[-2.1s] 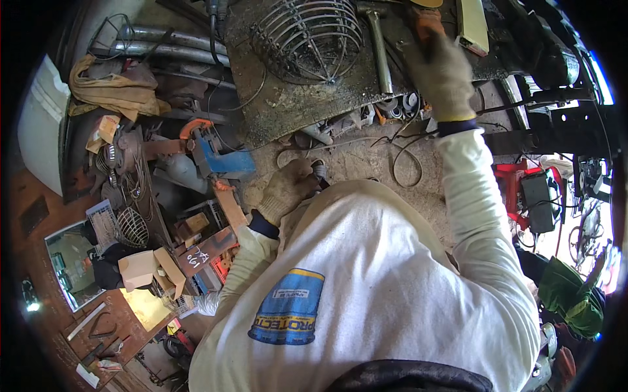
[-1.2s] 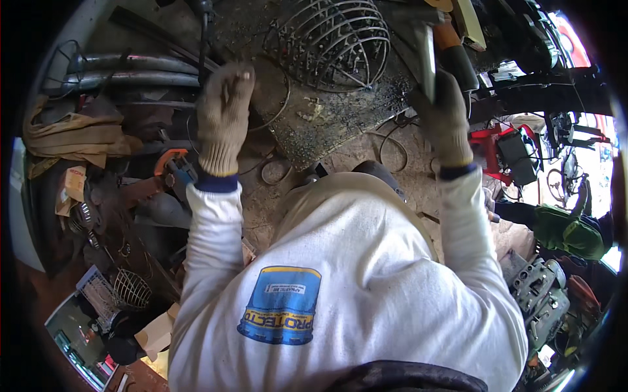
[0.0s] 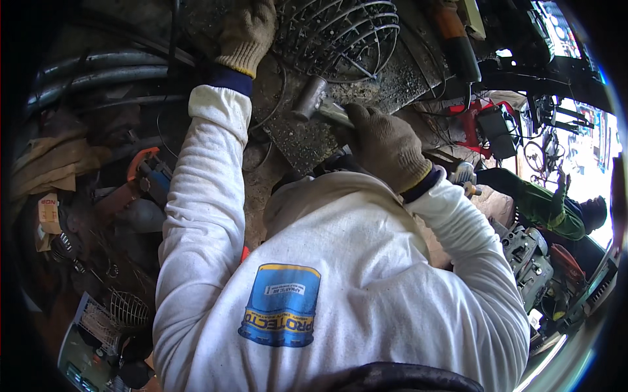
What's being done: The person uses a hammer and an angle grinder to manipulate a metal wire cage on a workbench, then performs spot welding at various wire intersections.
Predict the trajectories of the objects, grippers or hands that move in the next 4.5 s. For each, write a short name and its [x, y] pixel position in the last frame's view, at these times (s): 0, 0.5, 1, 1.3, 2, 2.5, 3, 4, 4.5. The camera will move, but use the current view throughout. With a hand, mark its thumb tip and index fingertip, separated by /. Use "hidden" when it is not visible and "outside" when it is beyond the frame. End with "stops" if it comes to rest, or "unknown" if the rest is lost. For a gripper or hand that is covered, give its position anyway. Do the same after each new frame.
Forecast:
steel hammer: [334, 113] [331, 112] [341, 138] [410, 137] [431, 129] [442, 127] [445, 65] [406, 28] outside
domed metal wire cage: [338, 36] [336, 35] [338, 23] stops
left hand: [247, 11]/outside [251, 15]/outside [254, 14]/[251, 3] [324, 93]/[316, 86] [302, 98]/[300, 95] [204, 0]/outside [315, 108]/[307, 94] [317, 121]/[305, 106] [317, 96]/[311, 83]
right hand: [341, 132]/[352, 113] [340, 133]/[349, 116] [353, 154]/[357, 131] [402, 154]/[406, 137] [433, 144]/[431, 131] [445, 141]/[441, 130] [453, 82]/[443, 61] [420, 51]/[418, 34] [401, 12]/outside

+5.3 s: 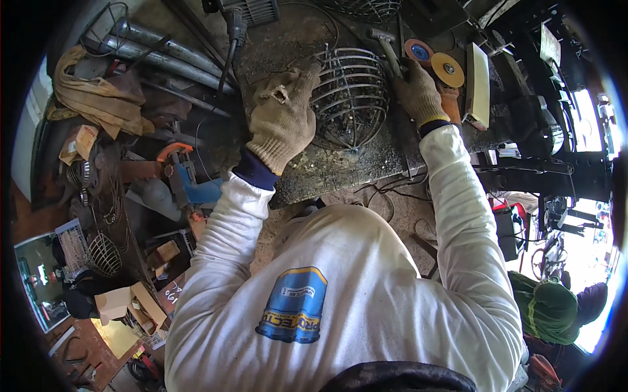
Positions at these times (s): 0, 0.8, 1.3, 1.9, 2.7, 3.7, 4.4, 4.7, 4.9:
steel hammer: [392, 61] [393, 63] [378, 46] [395, 79] stops
orange and black angle grinder: [449, 101] [449, 101] [449, 101] [449, 89] [466, 120] [452, 156] [424, 174] [409, 177] [408, 172]
left hand: [302, 104]/[315, 68] [306, 124]/[318, 89] [301, 91]/[299, 74] [313, 88]/[308, 67] [428, 209]/[433, 176] [441, 227]/[429, 189] [455, 257]/[463, 234] [463, 247]/[469, 226] [466, 243]/[466, 220]
right hand: [394, 74]/[405, 61] [397, 75]/[403, 61] [389, 58]/[388, 49] [427, 95]/[436, 82] [448, 142]/[457, 130] [475, 174]/[452, 150] [415, 218]/[424, 187] [410, 216]/[419, 180] [412, 211]/[418, 175]

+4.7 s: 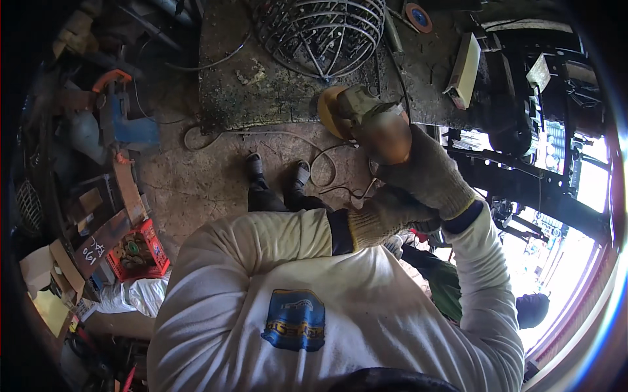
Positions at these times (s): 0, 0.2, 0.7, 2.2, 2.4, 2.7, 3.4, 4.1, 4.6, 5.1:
orange and black angle grinder: [378, 129] [379, 123] [375, 114] [369, 111] [369, 111] [373, 117] [364, 112] [358, 111] [359, 112] [427, 123]
left hand: [435, 219]/[439, 196] [439, 214]/[437, 189] [436, 186]/[438, 181] [431, 195]/[430, 177] [434, 202]/[431, 180] [431, 214]/[431, 185] [433, 200]/[428, 180] [422, 197]/[419, 166] [419, 206]/[418, 185] [431, 223]/[433, 202]
right hand: [380, 171]/[392, 134] [383, 165]/[393, 127] [383, 158]/[385, 118] [374, 156]/[374, 128] [373, 157]/[375, 124] [383, 161]/[383, 123] [371, 159]/[374, 123] [367, 159]/[367, 123] [367, 157]/[374, 124] [411, 161]/[426, 137]

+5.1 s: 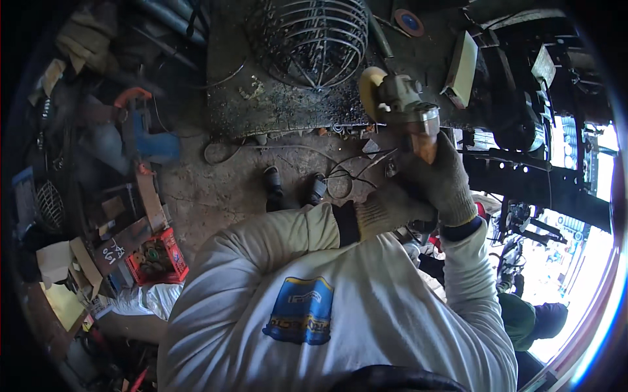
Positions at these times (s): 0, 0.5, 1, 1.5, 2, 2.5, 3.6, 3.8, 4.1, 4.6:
steel hammer: [378, 31] [378, 31] [378, 31] [378, 31] [364, 14] [395, 13] [338, 121] [339, 125] [342, 123] [414, 118]
orange and black angle grinder: [412, 120] [451, 118] [429, 80] [426, 73] [433, 80] stops
left hand: [432, 222]/[434, 201] [439, 187]/[432, 169] [425, 159]/[419, 131] [357, 182]/[361, 158] [307, 174]/[304, 153] [251, 107]/[260, 90] outside outside outside outside
right hand: [402, 159]/[419, 135] [449, 132]/[435, 116] [417, 96]/[412, 97] [418, 98]/[433, 93] [370, 32]/[372, 29] [382, 28]/[387, 30] [365, 137]/[370, 127] [363, 135]/[372, 129] [363, 136]/[374, 128] [404, 142]/[410, 136]

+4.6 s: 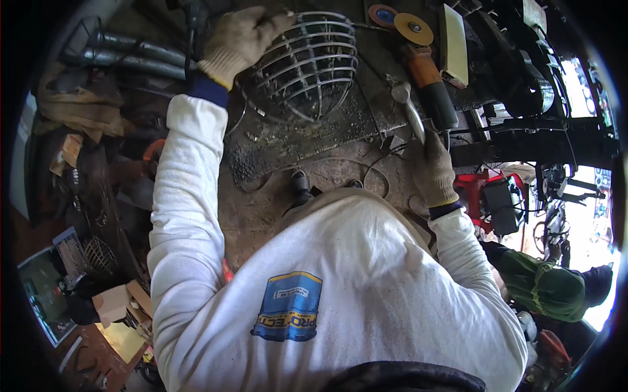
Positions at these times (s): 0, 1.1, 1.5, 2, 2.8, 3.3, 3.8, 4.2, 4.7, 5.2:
steel hammer: [413, 117] [392, 99] stops
domed metal wire cage: [304, 67] [291, 48] [292, 52] [295, 52] [290, 51] [290, 51] [290, 49] [293, 54] stops
left hand: [269, 23]/[264, 18] [261, 1]/[250, 9] [262, 7]/[250, 13] [265, 7]/[252, 12] [263, 130]/[262, 126] [287, 152]/[289, 140] [235, 17]/[229, 16] [265, 15]/[254, 17] [268, 19]/[254, 18] [262, 19]/[251, 18]
right hand: [412, 141]/[418, 133] [337, 69]/[327, 77] [334, 77]/[329, 89] [328, 79]/[328, 89] [347, 123]/[345, 127] [332, 122]/[332, 123] [327, 86]/[317, 96] [324, 78]/[313, 87] [326, 86]/[318, 96] [321, 88]/[313, 97]

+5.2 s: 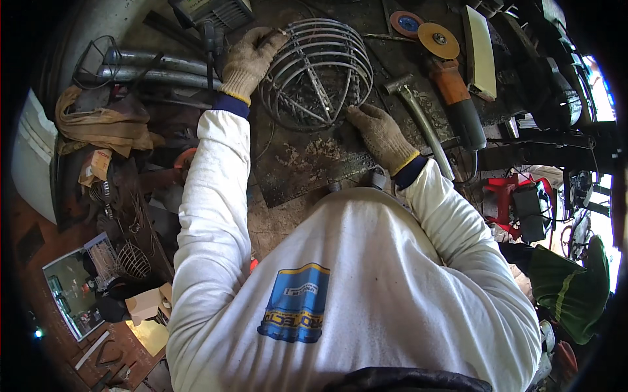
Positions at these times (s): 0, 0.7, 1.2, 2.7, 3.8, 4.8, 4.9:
left hand: [283, 38]/[271, 34] [245, 50]/[237, 47] [309, 166]/[304, 156] [329, 172]/[325, 158] [318, 171]/[315, 159] [286, 159]/[277, 153] [286, 159]/[277, 153]
right hand: [349, 110]/[341, 118] [371, 124]/[361, 128] [362, 151]/[359, 139] [358, 145]/[359, 136] [357, 151]/[356, 137] [473, 72]/[476, 59] [478, 58]/[480, 48]

